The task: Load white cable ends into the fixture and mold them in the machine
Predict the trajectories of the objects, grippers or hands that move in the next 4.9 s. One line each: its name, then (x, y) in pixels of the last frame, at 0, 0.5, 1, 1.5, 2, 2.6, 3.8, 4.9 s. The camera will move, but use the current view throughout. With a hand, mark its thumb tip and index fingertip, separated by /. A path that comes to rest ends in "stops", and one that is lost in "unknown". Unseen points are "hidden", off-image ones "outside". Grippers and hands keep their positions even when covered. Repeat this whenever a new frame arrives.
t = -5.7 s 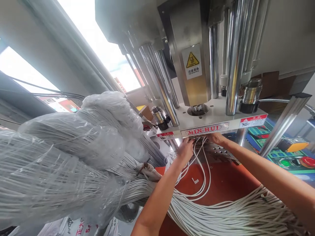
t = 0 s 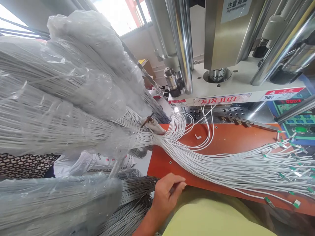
metal fixture bar: (244, 123) (244, 123) (244, 123) (244, 123) (244, 123) (244, 123) (234, 132) (230, 132)
bunch of white cables: hidden (225, 156) (224, 145) (220, 158) (226, 164) (237, 167) (219, 157) (223, 161)
left hand: (184, 183)/(186, 182) (206, 157)/(207, 157) (206, 151)/(204, 152) (197, 170)/(194, 173) (248, 162)/(240, 159) (262, 161)/(251, 159) (236, 144)/(236, 145) (236, 145)/(239, 145)

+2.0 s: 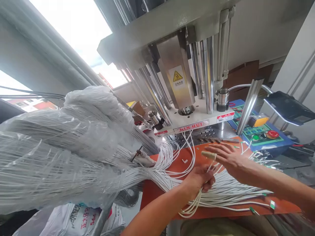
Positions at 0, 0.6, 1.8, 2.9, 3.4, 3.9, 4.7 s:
metal fixture bar: (218, 140) (218, 140) (212, 148) stops
bunch of white cables: (206, 178) (214, 178) (202, 174) (208, 177) (204, 169) (200, 171) (204, 171)
left hand: (217, 170)/(216, 171) (226, 166)/(223, 168) (212, 159)/(212, 159) (213, 159)/(216, 159) (208, 152)/(207, 150) (203, 152)/(201, 154) (207, 156)/(211, 156)
right hand: (222, 163)/(205, 159) (220, 155)/(207, 149) (220, 157)/(218, 155) (218, 158)/(209, 149) (213, 159)/(209, 148) stops

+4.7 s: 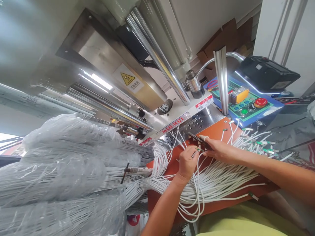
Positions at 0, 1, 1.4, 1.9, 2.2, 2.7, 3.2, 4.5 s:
left hand: (198, 152)/(201, 151) (192, 143)/(193, 143) (193, 145)/(194, 144) (193, 145)/(196, 144) (193, 144)/(195, 143) (184, 144)/(185, 145) (191, 139)/(187, 138) (198, 137)/(199, 136)
right hand: (204, 153)/(198, 142) (204, 152)/(198, 140) (204, 152)/(199, 142) (204, 152)/(199, 140) (204, 152)/(201, 144) (204, 153)/(199, 140) (204, 153)/(198, 139) (216, 153)/(212, 139)

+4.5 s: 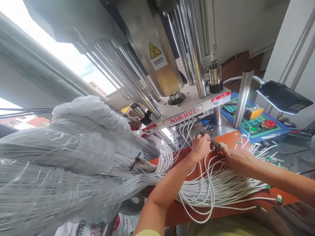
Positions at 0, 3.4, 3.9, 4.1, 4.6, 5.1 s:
metal fixture bar: (215, 145) (227, 155) (227, 155) (227, 155) (229, 158) (224, 160)
metal fixture bar: hidden hidden (210, 133) (226, 135) (218, 137) (206, 140)
bunch of white cables: (187, 132) (202, 141) (174, 151) (160, 155) stops
bunch of white cables: (207, 169) (203, 168) (203, 168) (203, 168) (208, 169) (205, 177)

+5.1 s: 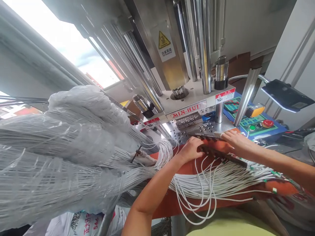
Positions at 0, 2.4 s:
metal fixture bar: (222, 155) (192, 117)
bunch of white cables: (204, 170) (192, 134)
left hand: (204, 152)/(206, 145) (180, 125)/(185, 119)
right hand: (222, 147)/(218, 140) (199, 117)/(197, 114)

